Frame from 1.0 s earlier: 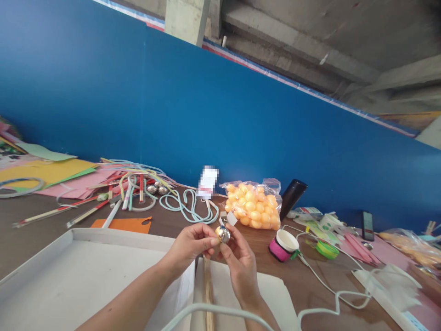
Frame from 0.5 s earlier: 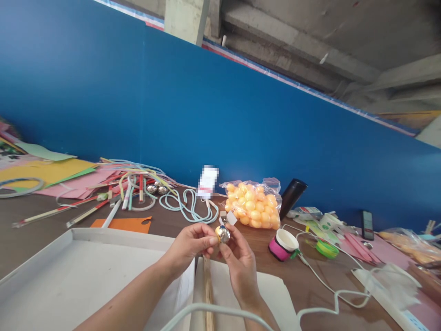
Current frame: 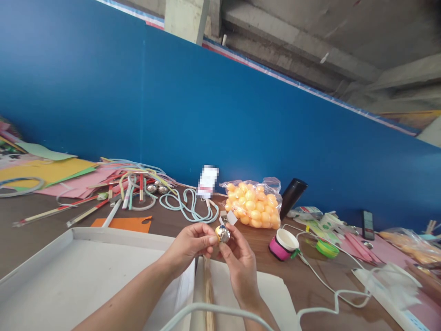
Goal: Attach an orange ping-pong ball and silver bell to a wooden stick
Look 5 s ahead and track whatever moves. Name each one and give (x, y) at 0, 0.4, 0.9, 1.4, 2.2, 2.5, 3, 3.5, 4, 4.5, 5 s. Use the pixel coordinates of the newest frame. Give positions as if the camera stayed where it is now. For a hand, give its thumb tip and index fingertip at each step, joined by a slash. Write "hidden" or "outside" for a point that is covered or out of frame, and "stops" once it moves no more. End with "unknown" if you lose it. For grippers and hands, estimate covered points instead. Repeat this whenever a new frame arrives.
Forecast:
orange ping-pong ball with silver studs: (223, 234) (222, 235) (222, 235) (219, 237) (216, 239) (216, 239) (215, 239) (214, 239) (213, 238) (205, 230) (199, 223)
small hammer with wooden handle: (209, 292) (209, 292) (209, 292) (209, 292) (209, 292) (209, 292) (209, 292) (209, 292) (209, 292) (208, 284) (216, 272)
left hand: (217, 238)/(213, 240) (216, 238)/(213, 241) (217, 237)/(213, 240) (215, 239)/(211, 242) (214, 240)/(209, 242) (214, 241)/(208, 242) (213, 241)/(206, 242) (212, 239)/(205, 241) (208, 230)/(213, 234) (201, 224)/(206, 225) (195, 218)/(198, 218)
right hand: (224, 244)/(228, 226) (223, 243)/(227, 226) (223, 243)/(226, 226) (221, 245)/(222, 228) (219, 246)/(220, 230) (218, 246)/(219, 231) (218, 247)/(218, 231) (217, 245)/(217, 230) (218, 242)/(217, 228) (211, 252)/(213, 237) (214, 263)/(208, 248)

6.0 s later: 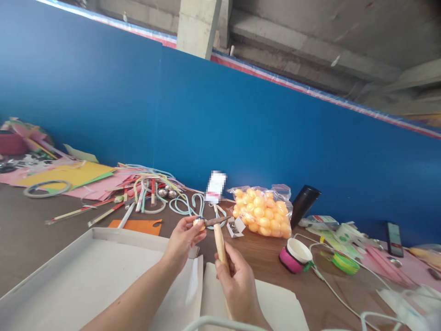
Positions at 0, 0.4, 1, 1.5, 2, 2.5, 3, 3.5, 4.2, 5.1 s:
small hammer with wooden handle: (224, 267) (224, 267) (229, 265) (225, 268) (225, 267) (225, 267) (224, 268) (224, 268) (223, 268) (219, 282)
right hand: (221, 259)/(220, 239) (219, 258)/(218, 243) (225, 254)/(225, 239) (222, 256)/(221, 240) (222, 257)/(221, 240) (222, 256)/(221, 240) (221, 257)/(219, 240) (221, 258)/(219, 240) (220, 258)/(219, 241) (215, 265)/(215, 248)

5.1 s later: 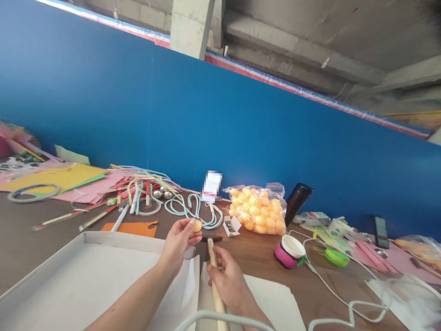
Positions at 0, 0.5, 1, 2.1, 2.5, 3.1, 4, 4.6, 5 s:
orange ping-pong ball with silver studs: (197, 225) (199, 225) (206, 230) (219, 245) (225, 244) (248, 236) (244, 235) (229, 240) (227, 241)
left hand: (196, 220)/(193, 221) (196, 221)/(195, 223) (202, 225)/(206, 224) (217, 242)/(224, 235) (214, 237)/(217, 235) (232, 228)/(233, 229) (230, 223)/(230, 223) (218, 245)/(220, 246) (214, 241)/(216, 247)
right hand: (211, 264)/(212, 248) (212, 263)/(212, 247) (218, 253)/(219, 238) (224, 248)/(220, 234) (231, 241)/(227, 240) (252, 235)/(249, 233) (248, 233)/(245, 231) (235, 237)/(230, 235) (233, 238)/(227, 238)

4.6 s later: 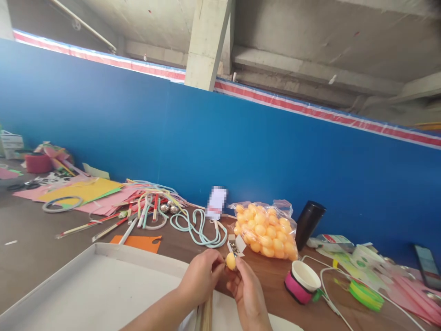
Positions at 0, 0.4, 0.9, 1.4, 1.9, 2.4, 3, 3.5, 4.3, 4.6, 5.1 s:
left hand: (219, 266)/(222, 268) (216, 262)/(218, 268) (219, 265)/(221, 272) (218, 265)/(220, 267) (221, 265)/(225, 262) (220, 252)/(222, 253) (220, 259)/(223, 255) (220, 259)/(223, 259) (219, 259)/(222, 262) (219, 261)/(219, 263) (219, 260)/(218, 262)
right hand: (238, 259)/(233, 256) (235, 260)/(229, 259) (236, 261)/(230, 260) (237, 261)/(229, 259) (233, 262)/(227, 256) (236, 261)/(233, 253) (228, 264)/(233, 249) stops

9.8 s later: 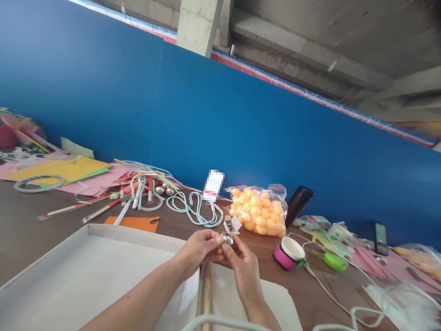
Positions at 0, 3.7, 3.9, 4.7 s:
orange ping-pong ball with silver studs: (227, 240) (211, 226) (205, 219) (198, 216)
small hammer with wooden handle: (207, 285) (207, 285) (207, 285) (227, 254)
left hand: (224, 237)/(220, 245) (208, 221)/(210, 217) (202, 217)/(203, 215) (196, 213)/(196, 214)

